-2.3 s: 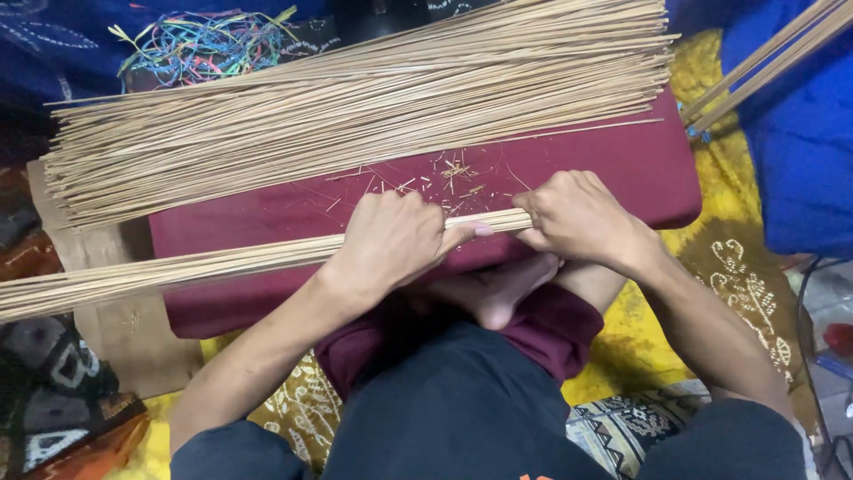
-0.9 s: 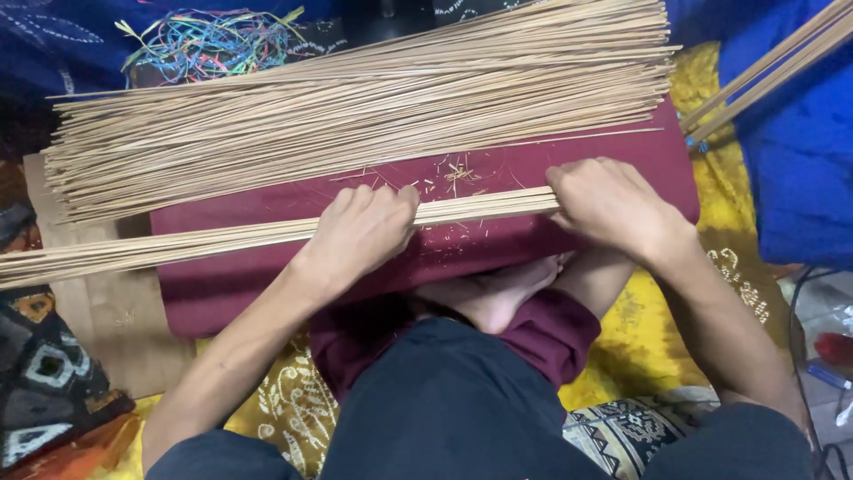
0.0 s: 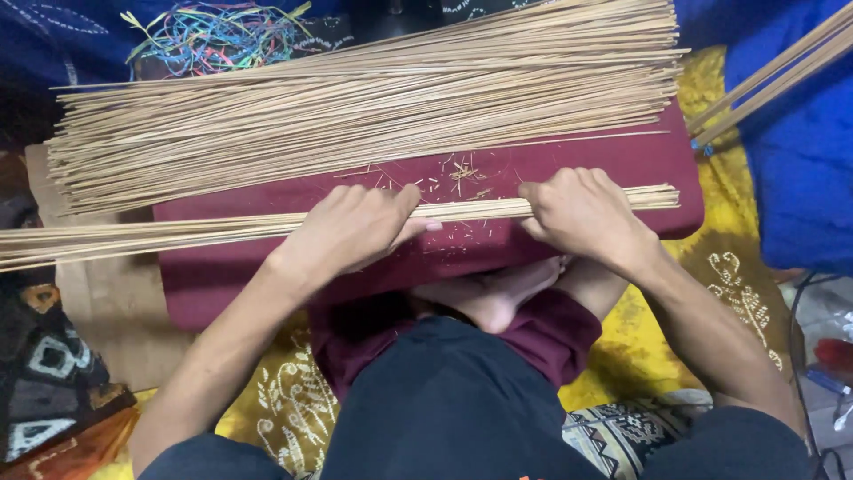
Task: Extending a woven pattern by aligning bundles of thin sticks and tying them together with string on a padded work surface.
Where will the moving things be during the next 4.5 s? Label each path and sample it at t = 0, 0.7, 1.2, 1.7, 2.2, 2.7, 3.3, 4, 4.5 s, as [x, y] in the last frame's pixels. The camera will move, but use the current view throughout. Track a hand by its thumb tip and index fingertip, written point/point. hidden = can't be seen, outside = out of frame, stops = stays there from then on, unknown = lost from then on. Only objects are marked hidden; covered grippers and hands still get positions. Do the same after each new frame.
small bundle of thin sticks: [346, 221] [382, 205] [384, 210] [391, 214] [343, 236] [321, 238] [300, 241] stops
left hand: [423, 224]/[394, 211] [403, 224]/[363, 203] [353, 184]/[316, 228] [379, 218]/[358, 226] [481, 233]/[462, 216] [459, 225]/[431, 216] [497, 226]/[460, 215] [496, 206]/[497, 201] [495, 201]/[490, 198]
right hand: [534, 215]/[546, 212] [582, 212]/[593, 207] [588, 218]/[598, 218] [593, 219]/[598, 217] [532, 230]/[556, 229] [553, 204]/[574, 206] [543, 204]/[550, 199] [542, 200]/[545, 202] [549, 197]/[550, 203]

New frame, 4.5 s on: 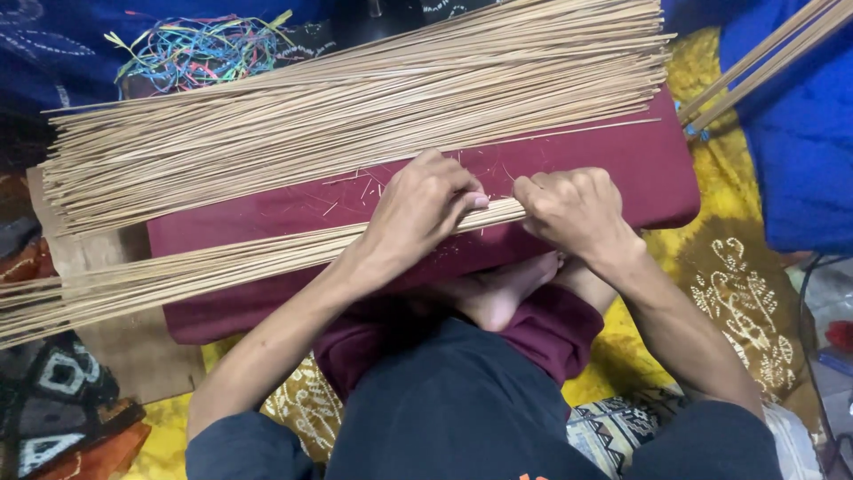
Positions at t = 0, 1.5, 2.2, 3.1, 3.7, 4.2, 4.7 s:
left hand: [480, 200]/[475, 197] [504, 209]/[501, 205] [403, 119]/[406, 131] [405, 150]/[403, 150] [376, 164]/[390, 157] [360, 136]/[318, 116] [396, 237]/[386, 231]
right hand: [536, 193]/[537, 199] [538, 191]/[540, 206] [543, 194]/[544, 206] [535, 201]/[542, 209] [548, 202]/[552, 211] [544, 206]/[552, 209] [529, 206]/[538, 207]

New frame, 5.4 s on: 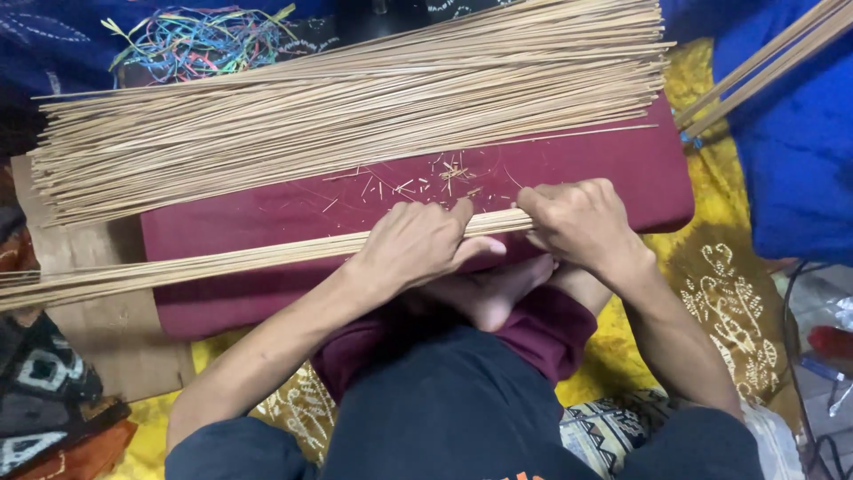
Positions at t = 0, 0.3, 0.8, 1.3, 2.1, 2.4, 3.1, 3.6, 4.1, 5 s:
small bundle of thin sticks: [291, 252] [291, 251] [293, 258] [290, 267] [292, 280] [292, 261] [302, 263] [295, 261] [285, 252] [288, 252]
left hand: [492, 241]/[454, 221] [480, 229]/[433, 218] [485, 241]/[443, 237] [480, 243]/[444, 233] [475, 239]/[447, 248] [477, 237]/[445, 233] [489, 243]/[450, 230] [483, 246]/[444, 232] [453, 226]/[419, 227] [456, 221]/[422, 220]
right hand: [533, 211]/[537, 213] [726, 136]/[638, 73] [655, 144]/[543, 109] [521, 216]/[531, 217] [512, 227]/[527, 222] [507, 235]/[500, 196] [676, 160]/[573, 86] [665, 162]/[575, 85] [545, 201]/[540, 186] [525, 207]/[531, 196]

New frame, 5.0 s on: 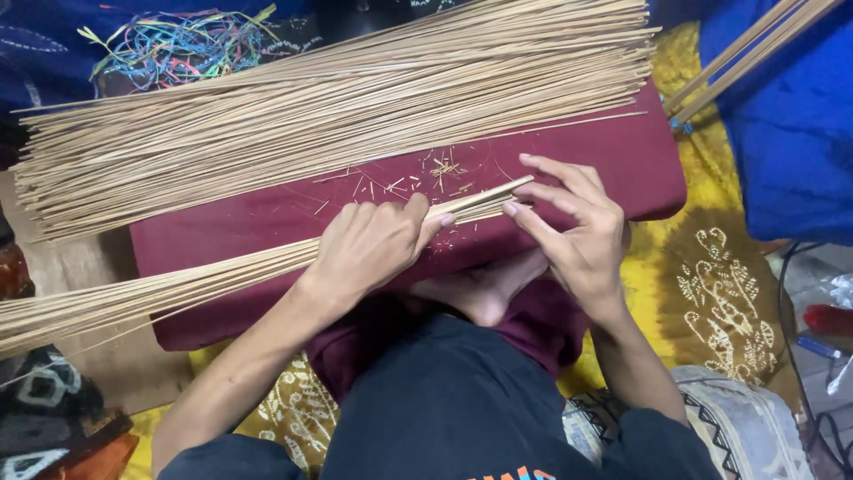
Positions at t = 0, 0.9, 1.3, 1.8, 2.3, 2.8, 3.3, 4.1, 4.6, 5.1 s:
right hand: [506, 205]/[511, 194] [515, 190]/[525, 186] [512, 195]/[525, 198] [514, 197]/[517, 194] [527, 188]/[538, 188] [514, 190]/[527, 192] [500, 191]/[513, 184] [539, 173]/[549, 158] [508, 191]/[514, 185] [540, 182]/[543, 174]

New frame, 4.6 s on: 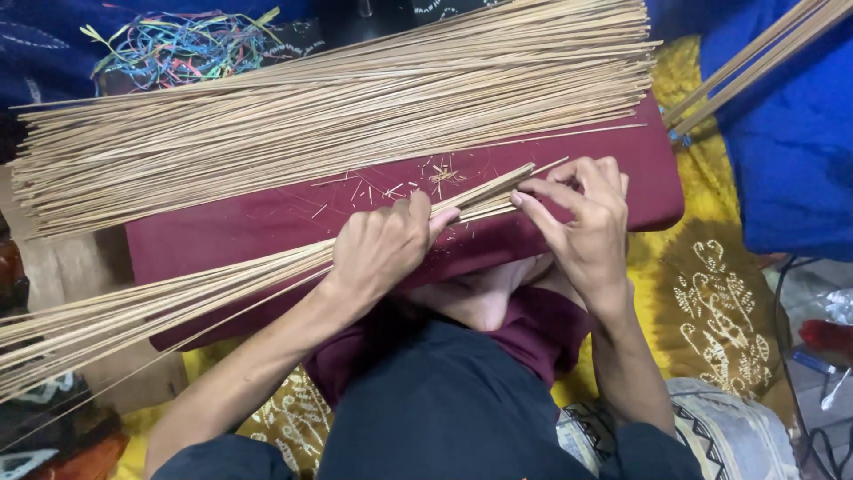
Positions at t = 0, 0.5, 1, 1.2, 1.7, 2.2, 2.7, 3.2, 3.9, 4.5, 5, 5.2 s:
small bundle of thin sticks: [269, 271] [268, 267] [272, 276] [271, 272] [271, 274] [265, 256] [262, 238] [276, 264] stops
left hand: [447, 216]/[411, 220] [440, 214]/[404, 217] [455, 226]/[419, 228] [451, 225]/[416, 227] [455, 257]/[425, 223] [447, 240]/[409, 220] [441, 245]/[406, 215] [450, 232]/[402, 224] [451, 250]/[407, 239] [458, 249]/[416, 239] [466, 251]/[413, 242] [466, 252]/[412, 241]
right hand: [513, 194]/[519, 188] [544, 185]/[548, 178] [588, 145]/[477, 134] [541, 177]/[530, 111] [498, 199]/[508, 212] [500, 217]/[523, 218] [511, 204]/[527, 213] [699, 135]/[597, 68] [658, 141]/[518, 113] [627, 148]/[498, 127] [531, 241]/[524, 164] [513, 238]/[505, 216]

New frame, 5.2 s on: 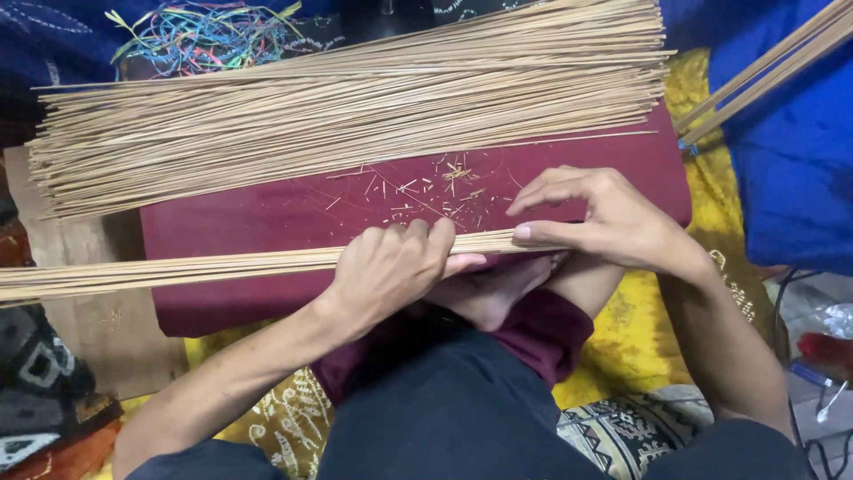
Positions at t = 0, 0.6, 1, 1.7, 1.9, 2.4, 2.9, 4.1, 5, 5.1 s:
small bundle of thin sticks: [291, 261] [290, 261] [290, 268] [268, 260] [259, 240] [234, 249] [239, 248] [258, 234] [254, 226] [254, 221]
thin colored tying string: hidden hidden hidden hidden hidden hidden hidden hidden [339, 62] [250, 74]
left hand: [477, 253]/[424, 239] [469, 255]/[425, 242] [468, 256]/[425, 243] [454, 251]/[420, 224] [411, 215]/[394, 215] [407, 236]/[361, 222] [409, 226]/[371, 213] [276, 21]/[278, 26] [328, 58]/[320, 62] [345, 79]/[340, 80]
right hand: [525, 240]/[517, 217] [559, 145]/[562, 159] [643, 119]/[563, 93] [492, 217]/[498, 215] [496, 200]/[508, 202] [469, 203]/[465, 189] [486, 201]/[493, 191] [493, 177]/[494, 171] [503, 179]/[506, 165] [506, 184]/[494, 159]

